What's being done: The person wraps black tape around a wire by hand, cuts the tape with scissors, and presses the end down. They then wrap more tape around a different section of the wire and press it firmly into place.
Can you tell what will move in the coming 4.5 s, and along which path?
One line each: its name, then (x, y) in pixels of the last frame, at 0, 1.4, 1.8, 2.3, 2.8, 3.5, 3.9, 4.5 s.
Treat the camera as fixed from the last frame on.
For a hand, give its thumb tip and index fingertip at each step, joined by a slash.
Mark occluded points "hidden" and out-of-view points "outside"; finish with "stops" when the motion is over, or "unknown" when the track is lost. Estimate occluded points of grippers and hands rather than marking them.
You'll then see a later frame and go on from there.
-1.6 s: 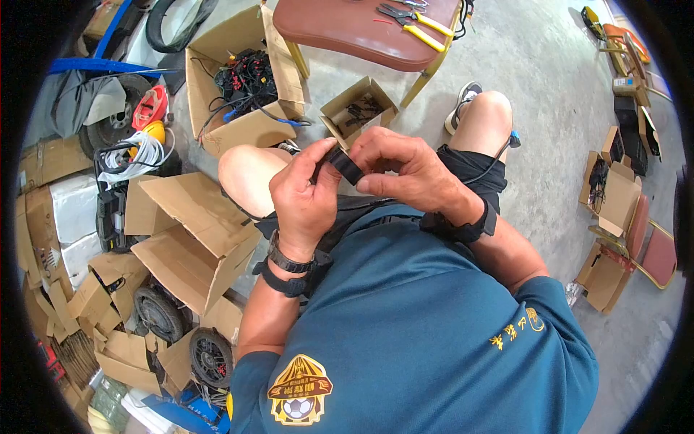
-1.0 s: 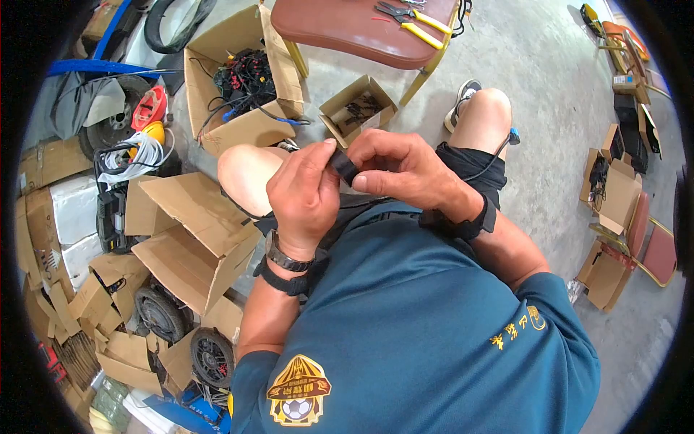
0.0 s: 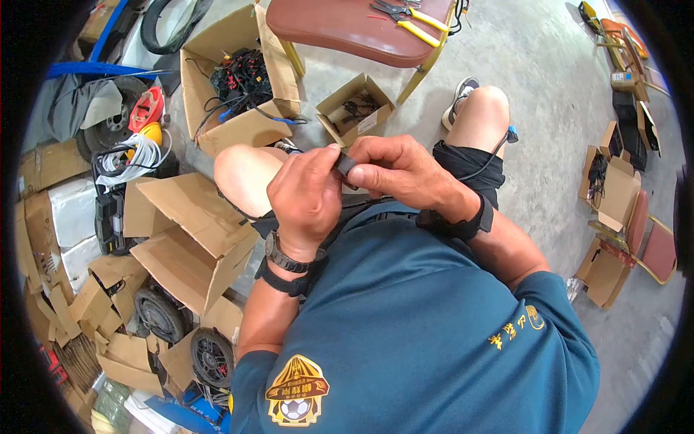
black electrical tape roll: (345, 165) (341, 167) (339, 167) (341, 168) (338, 166) (321, 162) (325, 149) (297, 154)
left hand: (328, 161)/(336, 141) (326, 163)/(331, 142) (325, 165)/(328, 143) (326, 163)/(333, 143) (329, 162)/(325, 145) (326, 166)/(324, 140) (317, 161)/(305, 127) (290, 157)/(284, 131)
right hand: (351, 183)/(349, 180) (351, 185)/(353, 176) (351, 188)/(354, 176) (351, 189)/(354, 177) (355, 191)/(353, 170) (346, 169)/(336, 152) (337, 173)/(331, 143) (316, 180)/(301, 152)

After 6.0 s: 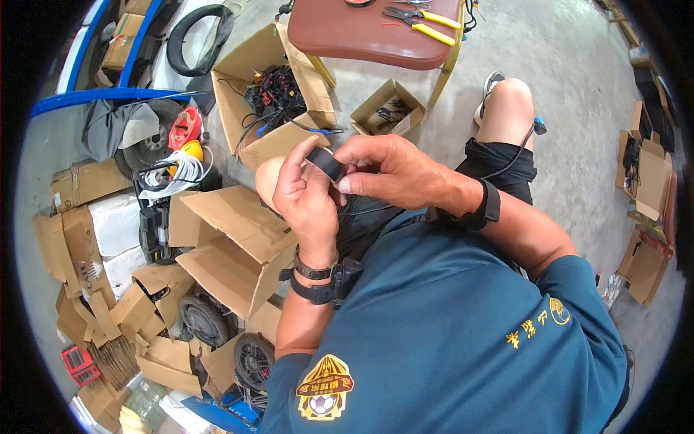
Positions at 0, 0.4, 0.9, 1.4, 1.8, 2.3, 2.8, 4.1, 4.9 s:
black electrical tape roll: (325, 164) (334, 163) (337, 158) (339, 165) (343, 166) (339, 163) (344, 163) (345, 163) (350, 153)
left hand: (320, 161)/(317, 139) (326, 156)/(324, 142) (334, 155)/(334, 139) (331, 159)/(329, 146) (333, 161)/(333, 146) (337, 163)/(338, 139) (337, 160)/(333, 142) (339, 156)/(336, 141) (337, 163)/(329, 140)
right hand: (344, 188)/(332, 179) (350, 182)/(344, 177) (352, 180)/(344, 173) (354, 183)/(345, 177) (356, 181)/(350, 181) (353, 181)/(347, 181) (354, 174)/(353, 175) (357, 175)/(353, 178) (368, 134)/(363, 159)

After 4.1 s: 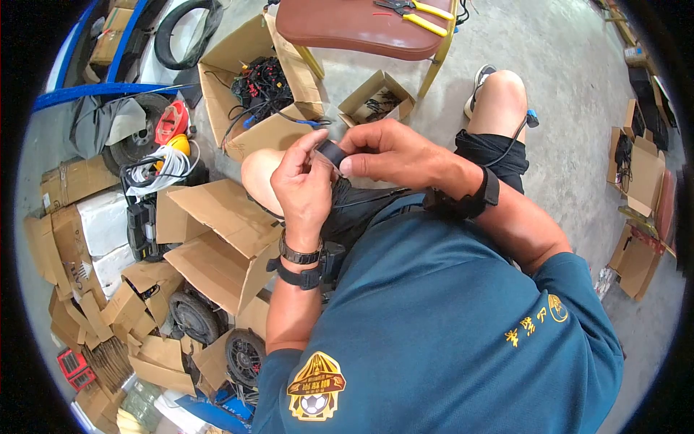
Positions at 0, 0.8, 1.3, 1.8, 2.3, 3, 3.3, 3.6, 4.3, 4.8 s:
black electrical tape roll: (332, 153) (337, 143) (324, 140) (327, 144) (320, 109) outside outside outside outside outside
left hand: (326, 146)/(322, 131) (324, 153)/(315, 130) (306, 148)/(301, 127) (309, 149)/(315, 126) (295, 114)/(316, 104) outside outside outside outside outside
right hand: (344, 166)/(340, 169) (356, 122)/(351, 149) (351, 136)/(340, 147) (345, 131)/(350, 157) (333, 116)/(323, 91) outside outside outside outside outside

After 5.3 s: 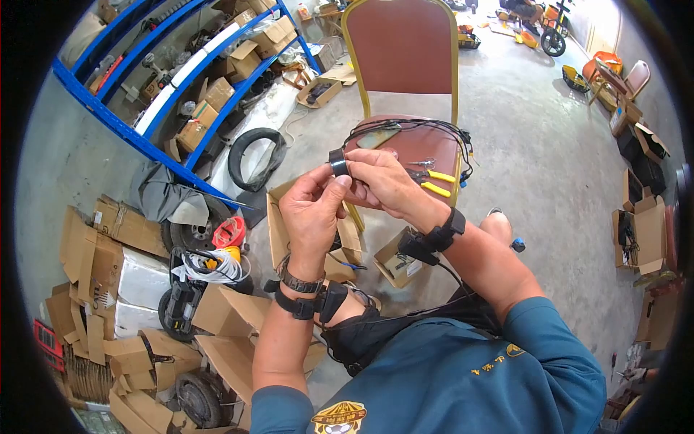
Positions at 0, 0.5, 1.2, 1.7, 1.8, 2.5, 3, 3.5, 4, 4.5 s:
black electrical tape roll: (338, 163) (344, 175) (348, 177) (354, 181) (355, 184) (379, 152) (385, 161) (388, 168) (390, 174) (388, 177)
left hand: (344, 176)/(338, 164) (349, 188)/(347, 178) (352, 187)/(349, 175) (362, 197)/(354, 179) (363, 200)/(355, 180) (376, 155)/(376, 154) (389, 167)/(380, 155) (389, 178)/(382, 167) (391, 186)/(384, 170) (389, 188)/(382, 168)
right hand: (344, 167)/(332, 167) (351, 178)/(339, 174) (352, 178)/(342, 174) (358, 182)/(344, 180) (364, 185)/(346, 183) (389, 158)/(377, 148) (391, 160)/(384, 161) (391, 169)/(386, 165) (393, 178)/(387, 171) (393, 177)/(386, 173)

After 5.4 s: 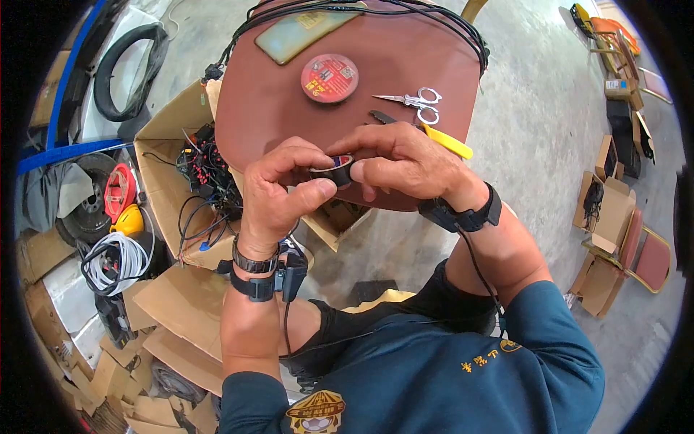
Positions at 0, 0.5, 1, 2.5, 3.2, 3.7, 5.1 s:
black electrical tape roll: (334, 170) (327, 167) (326, 166) (327, 167) (328, 170) (326, 168) (327, 157)
left hand: (329, 188)/(328, 165) (312, 175)/(321, 165) (301, 166)/(325, 164) (304, 167)/(326, 165) (305, 167)/(326, 167) (304, 163)/(324, 164) (334, 179)/(322, 162)
right hand: (356, 173)/(330, 160) (353, 174)/(331, 146) (351, 175)/(336, 149) (350, 179)/(340, 150) (351, 178)/(345, 155) (348, 176)/(340, 153) (360, 150)/(357, 142)

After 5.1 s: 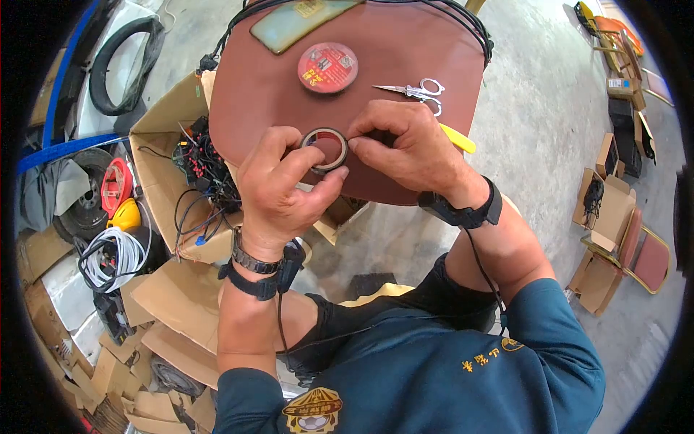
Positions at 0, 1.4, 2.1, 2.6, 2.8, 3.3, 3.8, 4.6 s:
black electrical tape roll: (324, 150) (329, 152) (366, 369) (401, 417) (427, 403) (430, 379) (431, 366) (416, 348)
black wire with blue connector: (347, 335) (347, 335) (347, 335) (347, 335) (379, 333) (404, 312) (419, 314) (399, 302)
left hand: (331, 172)/(319, 155) (337, 175)/(322, 160) (344, 374)/(354, 348) (367, 379)/(369, 354) (377, 372)/(375, 358) (406, 361)/(407, 354) (429, 364)/(428, 359) (419, 351)/(418, 343)
right hand: (359, 142)/(356, 134) (358, 142)/(358, 138) (412, 373)/(408, 366) (417, 416)/(417, 413) (435, 402)/(440, 401) (436, 373)/(433, 373) (440, 360)/(429, 356) (426, 345)/(411, 338)

